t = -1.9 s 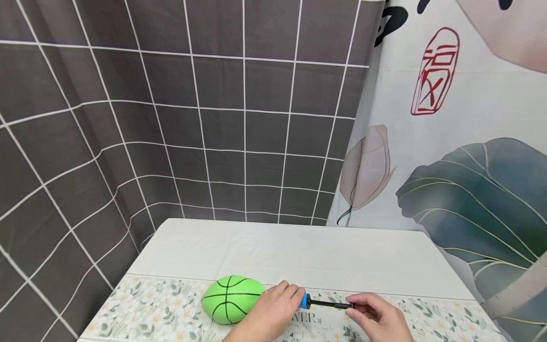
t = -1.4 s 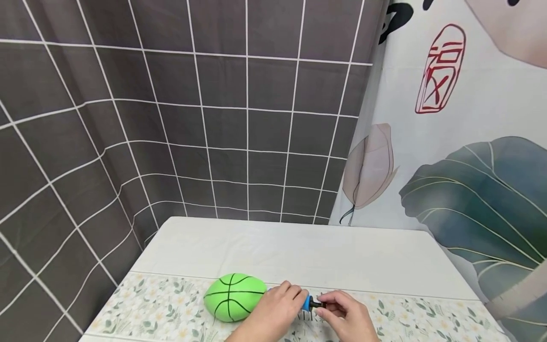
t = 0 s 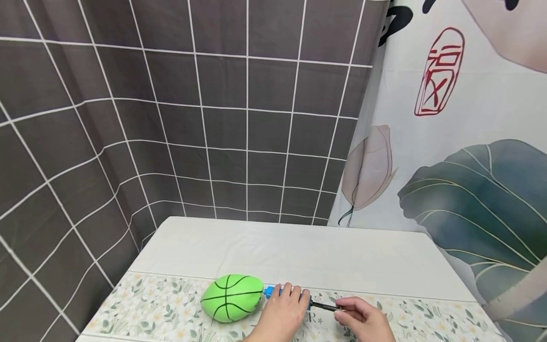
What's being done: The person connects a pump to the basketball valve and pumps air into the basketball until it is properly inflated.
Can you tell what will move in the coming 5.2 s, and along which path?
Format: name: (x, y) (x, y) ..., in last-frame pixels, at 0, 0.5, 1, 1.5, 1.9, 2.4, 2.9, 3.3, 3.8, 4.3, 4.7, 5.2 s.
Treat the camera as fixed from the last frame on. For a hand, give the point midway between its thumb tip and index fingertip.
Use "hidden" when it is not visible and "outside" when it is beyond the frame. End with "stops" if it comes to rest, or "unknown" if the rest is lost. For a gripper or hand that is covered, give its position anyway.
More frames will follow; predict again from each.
right hand: (339, 310) (326, 309) (360, 309) (347, 309) (321, 307) (350, 307) (352, 309) (322, 305) (348, 307) (350, 307) (320, 305) (353, 308)

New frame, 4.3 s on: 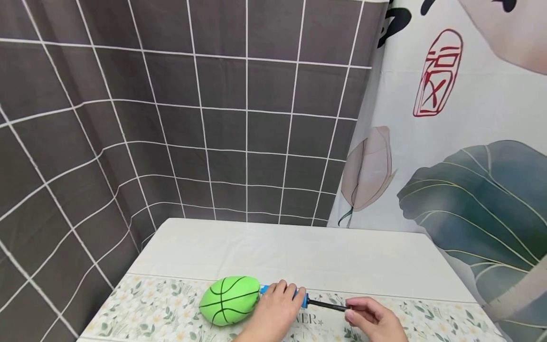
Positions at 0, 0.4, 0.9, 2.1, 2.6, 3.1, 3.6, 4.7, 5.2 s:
right hand: (350, 308) (320, 306) (353, 309) (330, 306) (358, 308) (324, 305) (338, 308) (316, 307) (343, 305)

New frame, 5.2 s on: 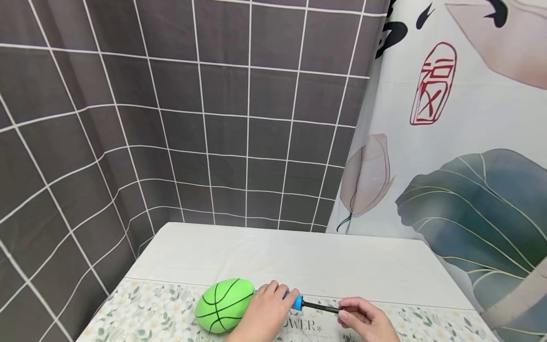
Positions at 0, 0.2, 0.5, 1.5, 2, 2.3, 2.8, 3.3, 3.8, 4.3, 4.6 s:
right hand: (342, 310) (355, 311) (351, 312) (326, 312) (352, 318) (330, 315) (317, 317) (351, 319) (318, 315) (332, 316) (354, 318)

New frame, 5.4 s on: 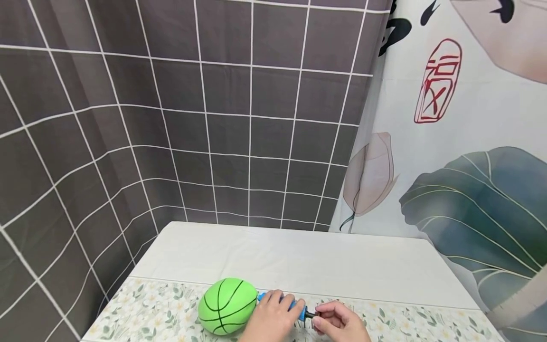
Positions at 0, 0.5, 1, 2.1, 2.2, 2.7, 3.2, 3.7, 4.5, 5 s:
left hand: (303, 313) (295, 305) (304, 313) (297, 306) (298, 306) (302, 310) (292, 302) (299, 311) (294, 304) (296, 308)
right hand: (318, 315) (356, 320) (328, 318) (351, 316) (343, 316) (319, 314) (352, 317) (331, 318) (351, 317) (354, 318)

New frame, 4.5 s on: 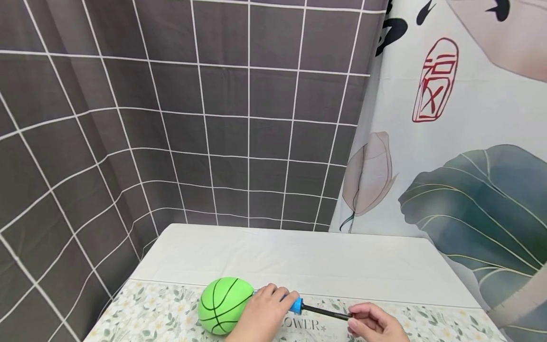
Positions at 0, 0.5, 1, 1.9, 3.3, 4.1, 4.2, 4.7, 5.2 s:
left hand: (294, 305) (296, 309) (304, 318) (295, 309) (294, 312) (299, 312) (301, 313) (297, 307) (291, 304)
right hand: (352, 317) (354, 318) (324, 321) (356, 321) (341, 317) (326, 315) (319, 315) (323, 313) (354, 311)

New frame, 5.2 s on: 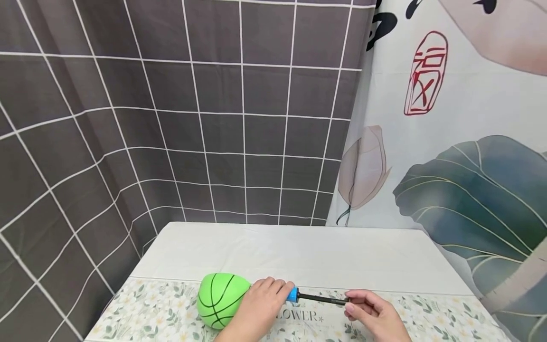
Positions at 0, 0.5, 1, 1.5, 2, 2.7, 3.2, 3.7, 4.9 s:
right hand: (350, 301) (342, 299) (311, 301) (337, 298) (346, 295) (313, 297) (341, 295) stops

